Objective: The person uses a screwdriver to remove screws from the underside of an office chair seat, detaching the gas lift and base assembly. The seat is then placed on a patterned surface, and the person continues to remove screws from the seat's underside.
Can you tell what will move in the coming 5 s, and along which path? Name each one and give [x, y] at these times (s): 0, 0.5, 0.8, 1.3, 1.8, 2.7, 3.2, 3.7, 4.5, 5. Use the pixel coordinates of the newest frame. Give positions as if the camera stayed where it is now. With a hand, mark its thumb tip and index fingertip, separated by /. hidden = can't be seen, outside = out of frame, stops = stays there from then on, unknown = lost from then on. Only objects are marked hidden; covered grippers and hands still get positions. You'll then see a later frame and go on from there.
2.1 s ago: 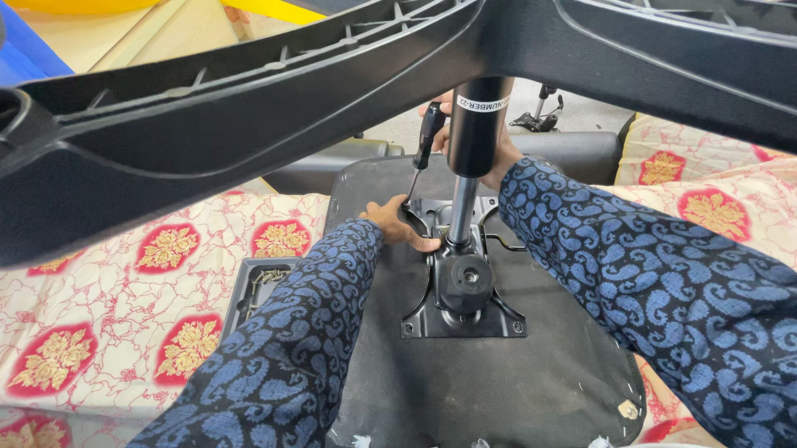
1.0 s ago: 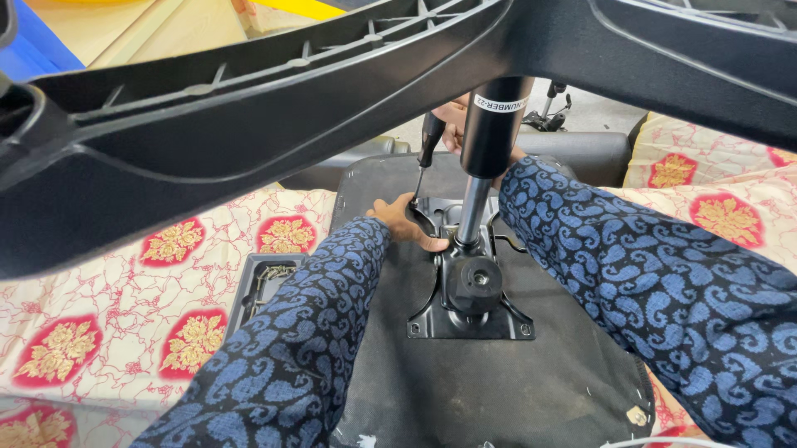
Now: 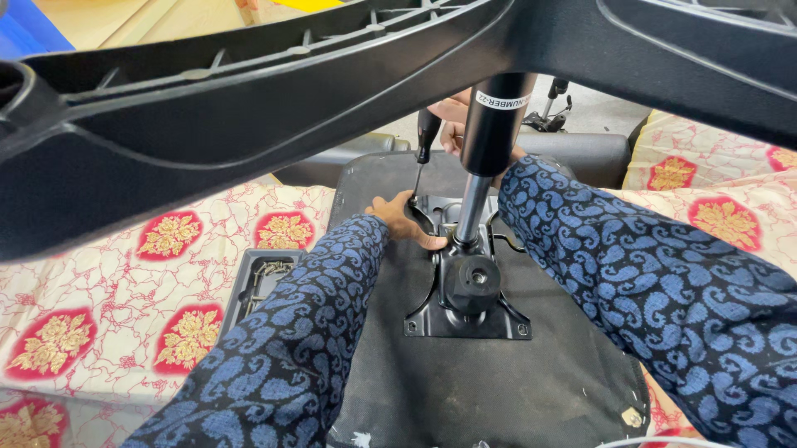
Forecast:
right hand: [454, 122]/[436, 118] [446, 106]/[440, 114] [439, 113]/[441, 111] [439, 103]/[436, 109] [441, 108]/[437, 109] [441, 108]/[437, 106] [450, 116]/[431, 109] [446, 101]/[434, 104] [444, 124]/[431, 123] [446, 121]/[431, 104]

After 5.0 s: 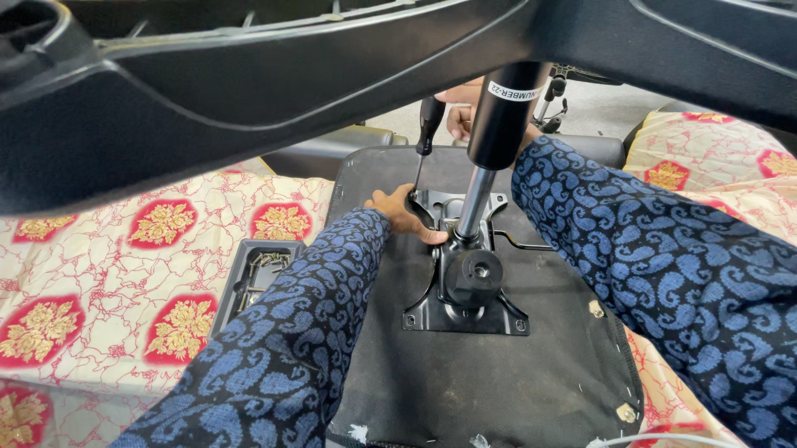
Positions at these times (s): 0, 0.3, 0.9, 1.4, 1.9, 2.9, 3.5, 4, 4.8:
slim black-handled screwdriver: [425, 143] [426, 144] [425, 143] [427, 142] [426, 141] [428, 141] [427, 139] [429, 139] [514, 188]
left hand: [446, 245]/[409, 185] [445, 246]/[409, 184] [446, 245]/[409, 185] [445, 243]/[408, 184] [445, 243]/[408, 185] [444, 242]/[407, 185] [444, 243]/[407, 183] [444, 243]/[406, 184] [412, 195]/[407, 187]
right hand: [452, 113]/[438, 96] [438, 105]/[441, 105] [458, 108]/[438, 104] [449, 100]/[437, 93] [450, 108]/[434, 99] [440, 92]/[442, 97] [455, 90]/[451, 116] [448, 103]/[444, 93] [562, 161]/[567, 163]

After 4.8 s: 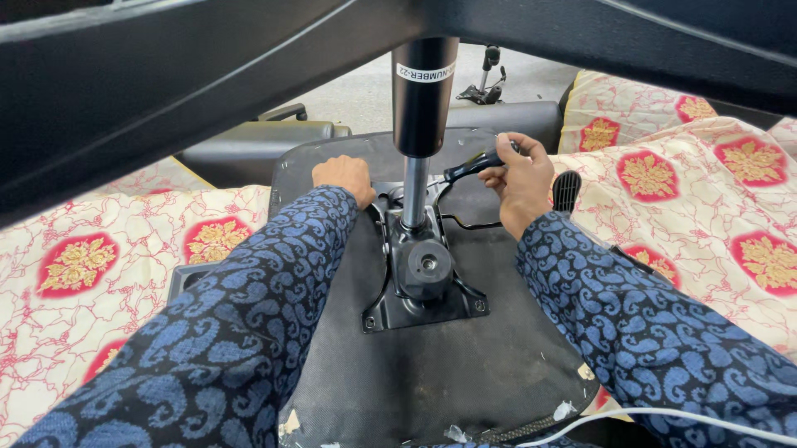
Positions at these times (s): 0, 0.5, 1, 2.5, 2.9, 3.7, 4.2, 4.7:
chair base with gas lift and mounting plate: [420, 118] [420, 118] [420, 118] [420, 118] [420, 118] [420, 118] [420, 118] [439, 126]
slim black-handled screwdriver: [461, 171] [454, 190] [449, 191] [511, 224] [598, 277] [626, 290] [640, 332] [640, 332]
left hand: [362, 190]/[357, 182] [360, 190]/[353, 185] [368, 180]/[344, 190] [222, 300]/[202, 313] [373, 258]/[363, 275] [642, 316]/[616, 311] [451, 180]/[409, 174] [483, 135]/[435, 97]
right hand: [502, 138]/[507, 139] [487, 157]/[496, 164] [483, 156]/[491, 166] [579, 185]/[581, 195] [660, 263]/[647, 264] [629, 299]/[632, 287] [594, 297]/[601, 283] [435, 315]/[460, 262]

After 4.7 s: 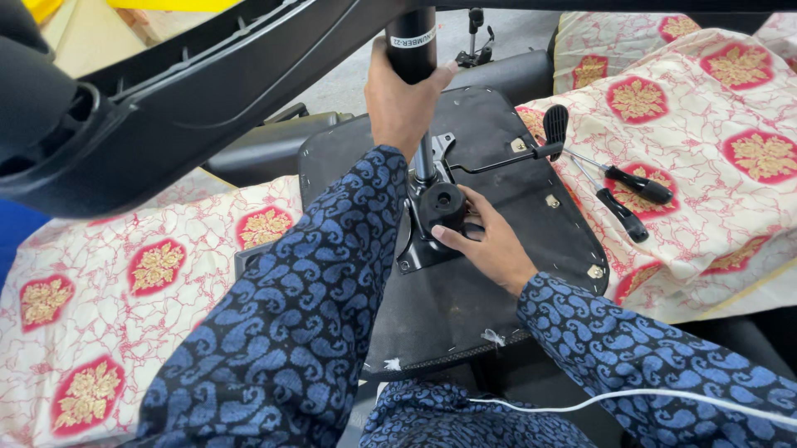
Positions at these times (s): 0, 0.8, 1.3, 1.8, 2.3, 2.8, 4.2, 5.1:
chair base with gas lift and mounting plate: [413, 68] [417, 65] [388, 61] [292, 48] [153, 58] outside [32, 237] [43, 251]
left hand: [450, 68]/[407, 47] [444, 65]/[398, 45] [418, 60]/[374, 30] [336, 56]/[297, 31] [208, 66]/[189, 59] [46, 184]/[3, 166] [99, 242]/[76, 227] [225, 246]/[179, 236]
right hand: [441, 229]/[456, 188] [464, 210]/[466, 188] [528, 153]/[547, 128] [492, 130]/[499, 119] [414, 145]/[421, 140] [291, 234]/[290, 232] [288, 259]/[303, 246] [366, 240]/[366, 228]

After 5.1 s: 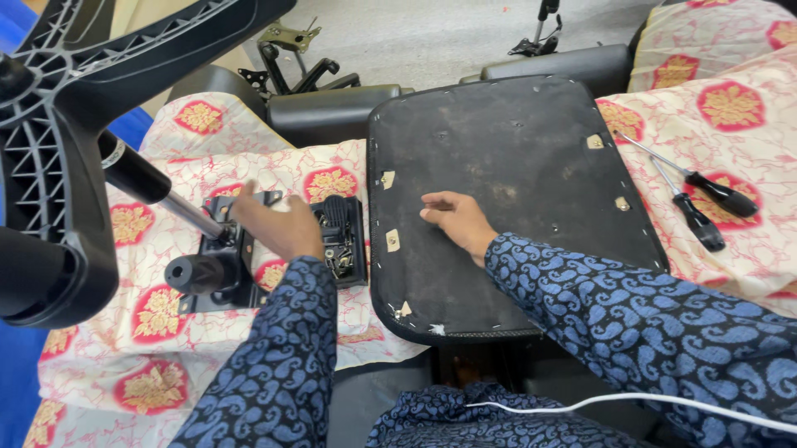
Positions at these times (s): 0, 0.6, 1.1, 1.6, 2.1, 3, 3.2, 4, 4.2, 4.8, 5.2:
thick black-handled screwdriver: [700, 182] [700, 182] [700, 182] [700, 182] [700, 182] [689, 179] [730, 147] [663, 134] [675, 134] [669, 118] [649, 91]
left hand: [291, 199]/[251, 184] [416, 205]/[373, 192] [422, 212]/[366, 185] [423, 220]/[368, 192] [420, 218]/[367, 189] [424, 222]/[368, 192] [438, 214]/[409, 165] [509, 249]/[499, 168] [510, 246]/[500, 164] [519, 213]/[493, 169] [523, 190]/[492, 160]
right hand: [426, 212]/[425, 200] [584, 194]/[610, 165] [589, 183]/[623, 161] [595, 190]/[628, 165] [642, 170]/[643, 166] [699, 195]/[721, 183] [737, 143]/[793, 119] [661, 119]/[709, 89] [670, 119]/[728, 83] [665, 108]/[720, 66] [645, 79]/[686, 36]

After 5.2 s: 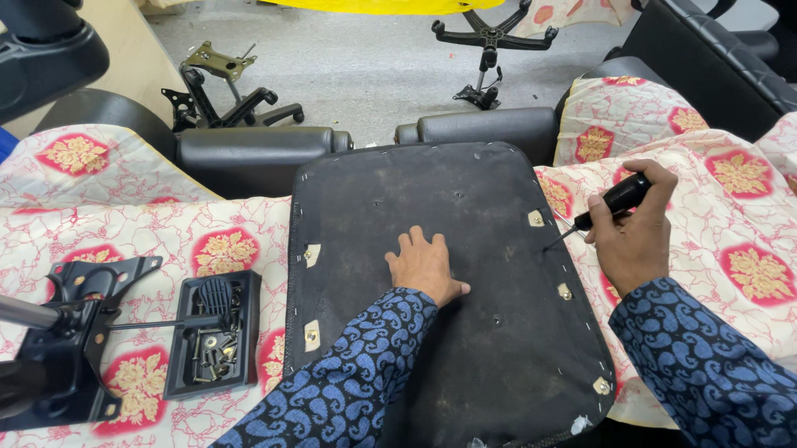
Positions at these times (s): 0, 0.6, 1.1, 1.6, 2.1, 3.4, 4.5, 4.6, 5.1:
thick black-handled screwdriver: [599, 210] [610, 198] [619, 198] [617, 184] [603, 184] [590, 187] [589, 179] stops
left hand: [469, 288]/[438, 248] [556, 281]/[531, 214] [565, 269]/[531, 211] [560, 275]/[530, 218] [562, 278]/[526, 221] stops
right hand: [596, 199]/[637, 166] [595, 187]/[636, 151] [598, 188]/[634, 146] [594, 179]/[630, 142] [585, 181]/[620, 145] [599, 155]/[593, 136] [599, 147]/[596, 122] [612, 145]/[600, 125] [612, 138]/[600, 120]

